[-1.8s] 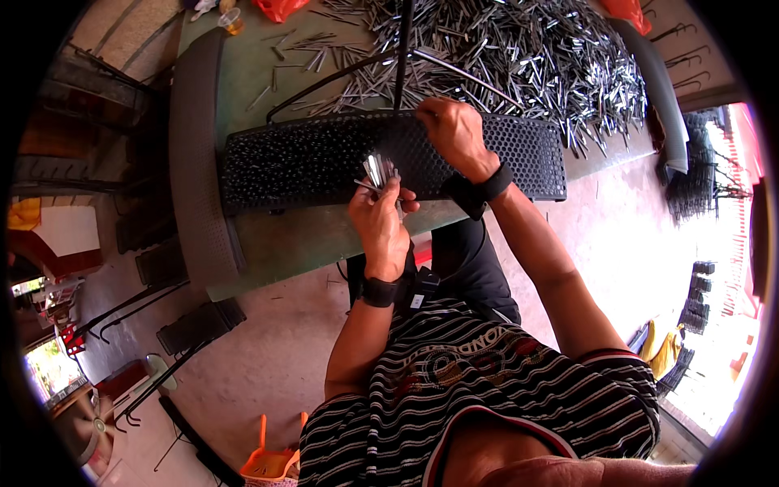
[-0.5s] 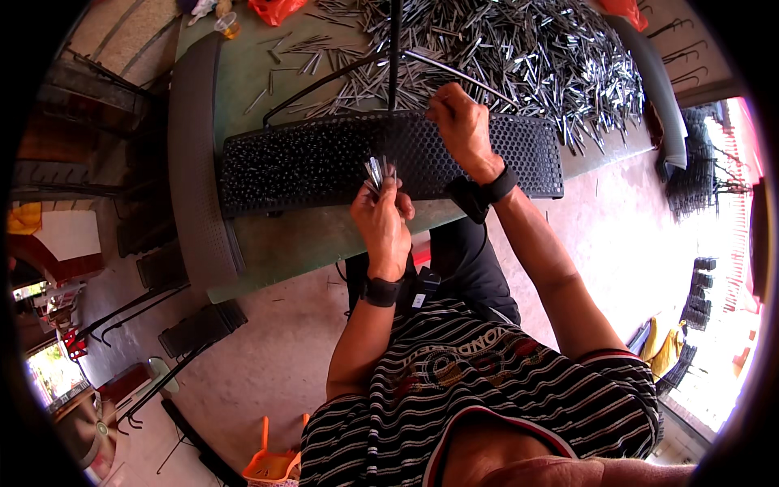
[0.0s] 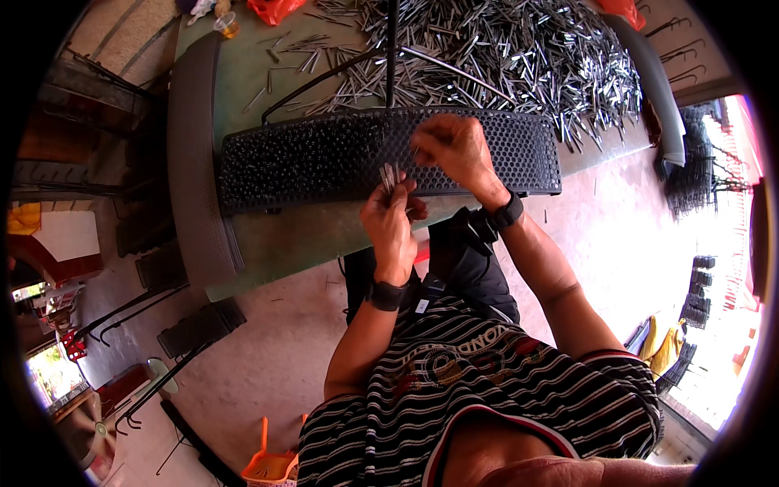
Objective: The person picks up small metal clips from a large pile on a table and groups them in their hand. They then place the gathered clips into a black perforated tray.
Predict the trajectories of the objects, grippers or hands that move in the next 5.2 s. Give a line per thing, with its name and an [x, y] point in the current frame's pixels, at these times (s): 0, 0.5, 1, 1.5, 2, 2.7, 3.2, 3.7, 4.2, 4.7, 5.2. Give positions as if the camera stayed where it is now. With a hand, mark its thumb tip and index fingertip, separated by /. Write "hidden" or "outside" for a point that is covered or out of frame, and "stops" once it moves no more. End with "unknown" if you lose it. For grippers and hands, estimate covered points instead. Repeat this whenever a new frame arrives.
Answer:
bunch of thin metal clips: [391, 179] [379, 182] [391, 182] [379, 181] [386, 184] [372, 187] [390, 183] [387, 193] [384, 192] [369, 193] [383, 196]
left hand: [398, 182]/[402, 176] [387, 188]/[392, 180] [394, 185]/[401, 179] [385, 187]/[394, 183] [391, 190]/[403, 186] [381, 192]/[394, 190] [394, 192]/[405, 188] [384, 198]/[392, 196] [381, 197]/[390, 189] [372, 199]/[385, 194] [387, 196]/[396, 189]
right hand: [419, 138]/[419, 132] [416, 108]/[424, 106] [405, 145]/[405, 141] [419, 112]/[421, 109] [394, 173]/[398, 167] [405, 118]/[410, 114] [395, 163]/[396, 161] [403, 123]/[408, 120] [389, 173]/[391, 170] [390, 140]/[389, 133] [388, 177]/[389, 174]

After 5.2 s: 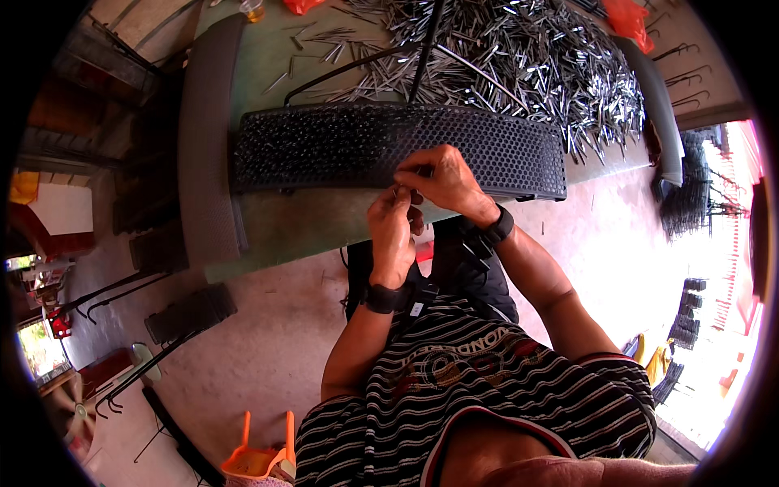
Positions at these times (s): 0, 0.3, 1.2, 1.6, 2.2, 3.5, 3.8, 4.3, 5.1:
left hand: [404, 186]/[412, 181] [408, 191]/[413, 181] [426, 189]/[432, 182] [422, 189]/[427, 183] [421, 191]/[427, 185] [404, 31]/[372, 28] [416, 34]/[377, 30] [425, 38]/[397, 31] [431, 34]/[406, 33]
right hand: [406, 168]/[406, 165] [434, 123]/[437, 115] [445, 133]/[443, 131] [446, 114]/[448, 110] [433, 127]/[429, 120] [565, 170]/[583, 151] [558, 168]/[572, 150] [555, 170]/[567, 152] [556, 165]/[563, 151]

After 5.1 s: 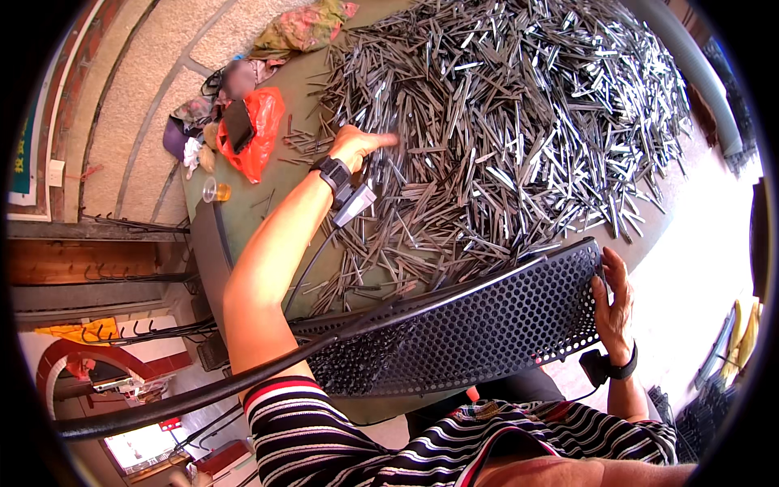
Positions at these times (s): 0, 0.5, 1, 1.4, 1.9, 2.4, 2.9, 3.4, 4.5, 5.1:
bunch of thin metal clips: hidden [372, 166] [358, 160] [323, 156] [257, 205] [209, 252] [231, 259] [230, 253] [242, 244] [258, 347]
left hand: [396, 140]/[373, 141] [397, 147]/[389, 147] [368, 172]/[365, 170] [337, 173]/[333, 173] [261, 189]/[265, 194] [221, 255]/[241, 235] [237, 232]/[244, 231] [229, 237]/[227, 230] [253, 265]/[243, 250] [283, 341]/[271, 334]
right hand: [598, 279]/[607, 250] [599, 279]/[608, 251] [598, 278]/[603, 256] [598, 276]/[603, 254] [557, 361]/[566, 344] [259, 351]/[159, 327] [262, 287]/[256, 268] [277, 224]/[255, 237] [263, 258]/[263, 246] [272, 331]/[265, 334]

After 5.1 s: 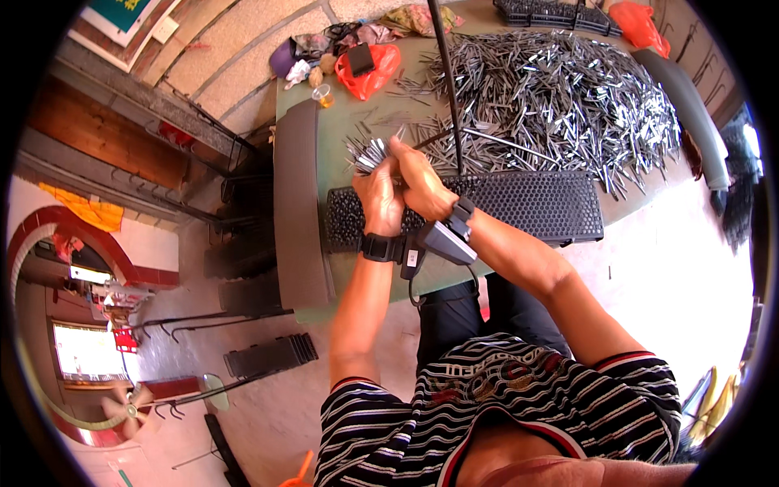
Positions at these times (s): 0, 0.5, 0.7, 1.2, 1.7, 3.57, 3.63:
bunch of thin metal clips: [370, 156] [442, 277] [450, 287] [440, 263] [433, 263] [426, 264] [426, 264]
left hand: [396, 154]/[388, 149] [460, 280]/[460, 267] [467, 289]/[466, 280] [457, 262]/[456, 255] [450, 262]/[445, 256] [443, 260]/[437, 257] [443, 259]/[437, 256]
right hand: [396, 140]/[380, 149] [440, 216]/[417, 233] [432, 257]/[426, 265] [460, 253]/[458, 250] [474, 201]/[478, 197] [468, 196]/[469, 191] [468, 196]/[469, 191]

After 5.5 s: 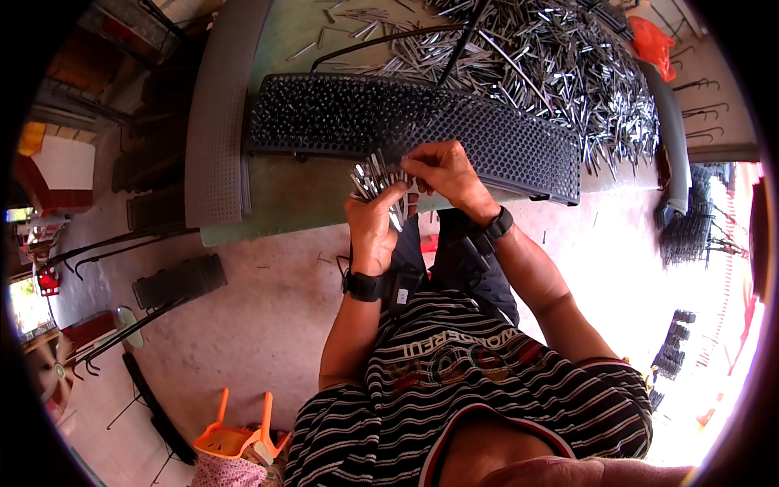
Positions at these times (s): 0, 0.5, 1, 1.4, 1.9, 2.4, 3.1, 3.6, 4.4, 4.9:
bunch of thin metal clips: [382, 185] [378, 187] [379, 190] [373, 190] [381, 189] [372, 191] [372, 190] [369, 190] [373, 194] [399, 192]
left hand: [402, 181]/[397, 174] [400, 183]/[394, 176] [402, 191]/[397, 183] [392, 189]/[388, 183] [403, 194]/[399, 183] [393, 191]/[388, 189] [394, 190]/[387, 185] [390, 189]/[384, 185] [394, 196]/[388, 186] [420, 197]/[414, 189]
right hand: [407, 163]/[406, 168] [408, 161]/[406, 166] [436, 123]/[435, 118] [427, 125]/[428, 119] [412, 144]/[412, 144] [423, 126]/[425, 121] [423, 131]/[425, 127] [405, 139]/[406, 134] [407, 140]/[407, 133] [426, 139]/[426, 143]

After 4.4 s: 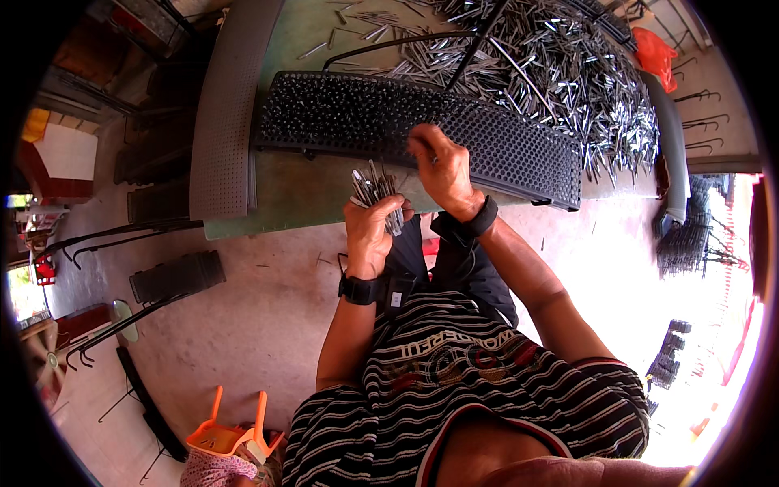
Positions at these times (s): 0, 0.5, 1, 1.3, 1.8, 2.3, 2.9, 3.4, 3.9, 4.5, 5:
bunch of thin metal clips: [380, 192] [405, 191] [393, 189] [391, 188] [398, 188] [390, 188] [390, 187] [389, 188] [392, 187] [387, 185] [394, 189]
left hand: [400, 195]/[394, 185] [426, 198]/[420, 189] [412, 193]/[408, 187] [411, 190]/[405, 184] [420, 187]/[415, 179] [410, 188]/[405, 184] [410, 186]/[406, 181] [409, 190]/[403, 181] [413, 190]/[406, 177] [407, 188]/[401, 181] [416, 191]/[411, 180]
right hand: [416, 140]/[415, 134] [434, 141]/[433, 144] [440, 123]/[443, 119] [436, 126]/[438, 122] [426, 161]/[426, 162] [440, 123]/[445, 118] [429, 156]/[427, 158] [432, 130]/[435, 127] [430, 146]/[432, 143] [429, 138]/[429, 134] [435, 141]/[436, 135]

